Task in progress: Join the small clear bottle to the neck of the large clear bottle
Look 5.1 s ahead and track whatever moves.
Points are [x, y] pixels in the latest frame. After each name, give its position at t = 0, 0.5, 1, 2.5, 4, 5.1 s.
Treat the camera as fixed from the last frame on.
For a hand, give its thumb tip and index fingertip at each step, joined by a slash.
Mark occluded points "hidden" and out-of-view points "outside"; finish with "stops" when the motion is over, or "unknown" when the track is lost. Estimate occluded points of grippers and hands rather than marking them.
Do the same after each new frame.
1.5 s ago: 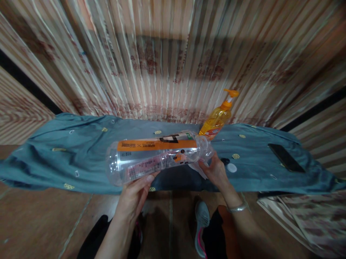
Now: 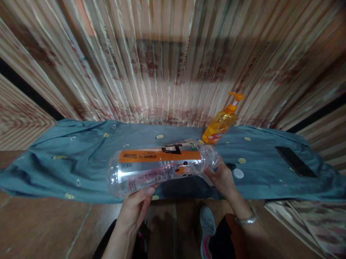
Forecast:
left hand: [155, 184]/[150, 166] [154, 187]/[152, 176] [155, 188]/[153, 173] [156, 186]/[153, 167] [156, 187]/[154, 174] [157, 187]/[156, 171]

